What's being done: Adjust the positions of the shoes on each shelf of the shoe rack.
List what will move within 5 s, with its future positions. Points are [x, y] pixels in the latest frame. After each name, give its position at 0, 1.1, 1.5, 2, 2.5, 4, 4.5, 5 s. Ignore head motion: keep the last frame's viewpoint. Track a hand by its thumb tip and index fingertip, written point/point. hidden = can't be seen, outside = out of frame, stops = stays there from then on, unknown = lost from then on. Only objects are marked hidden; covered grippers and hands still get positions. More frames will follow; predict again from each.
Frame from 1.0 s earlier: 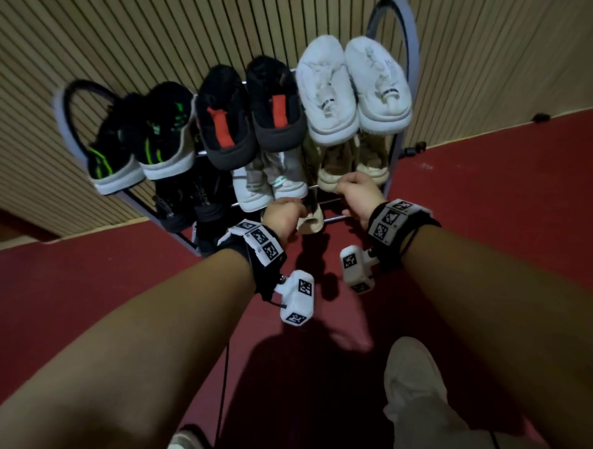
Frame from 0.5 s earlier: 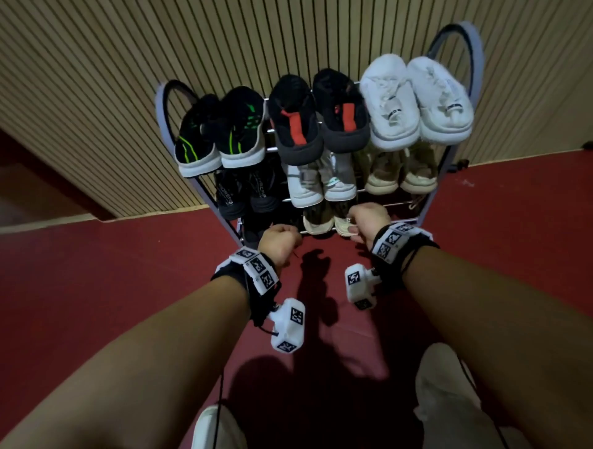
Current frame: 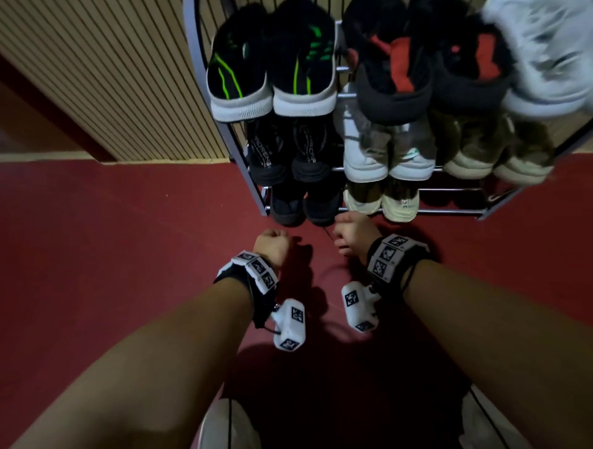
black sneaker with grey lettering and orange marks: [322, 204] [327, 196] [343, 229] [318, 279] [289, 258] [318, 198] [323, 200] [322, 202]
left hand: [289, 236]/[293, 236] [290, 234]/[292, 236] [286, 249]/[290, 237] [264, 300]/[266, 289] [230, 294]/[242, 282] unknown
right hand: [335, 231]/[331, 221] [336, 203]/[336, 200] [391, 219]/[398, 217] [399, 230]/[380, 214] [350, 218]/[343, 207] [320, 203]/[320, 197] [325, 210]/[327, 205] [320, 216]/[322, 209]

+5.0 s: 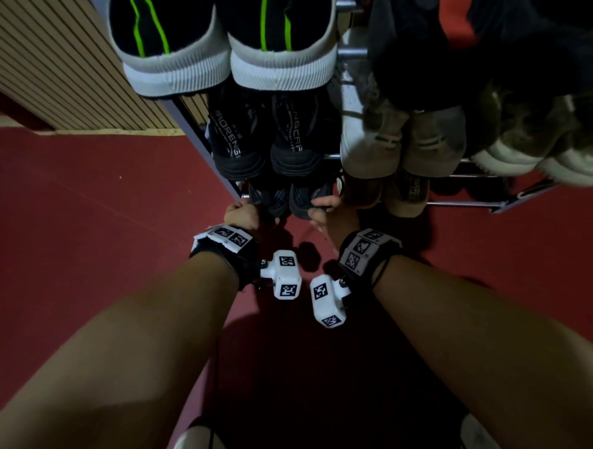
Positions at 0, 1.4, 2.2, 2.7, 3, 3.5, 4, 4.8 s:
black sneaker with grey lettering and orange marks: [309, 197] [329, 197] stops
cream sneaker with lettered strap: [361, 193] [384, 196] [422, 302] outside outside [456, 326] [381, 229] [387, 202]
cream sneaker with lettered strap: [406, 195] [409, 197] [430, 207] [430, 207] [430, 207] [430, 207] [418, 199] [423, 202]
left hand: [257, 204]/[250, 203] [380, 212]/[378, 208] [351, 264]/[349, 269] [346, 348]/[365, 328] [306, 303]/[315, 274] [417, 331]/[390, 312] [359, 245]/[350, 228] [363, 207]/[359, 198]
right hand: [308, 212]/[310, 204] [403, 231]/[403, 200] [452, 257]/[451, 218] [495, 407]/[470, 340] [493, 447]/[465, 403] [438, 333]/[431, 327] [418, 210]/[421, 202] [422, 205]/[426, 202]

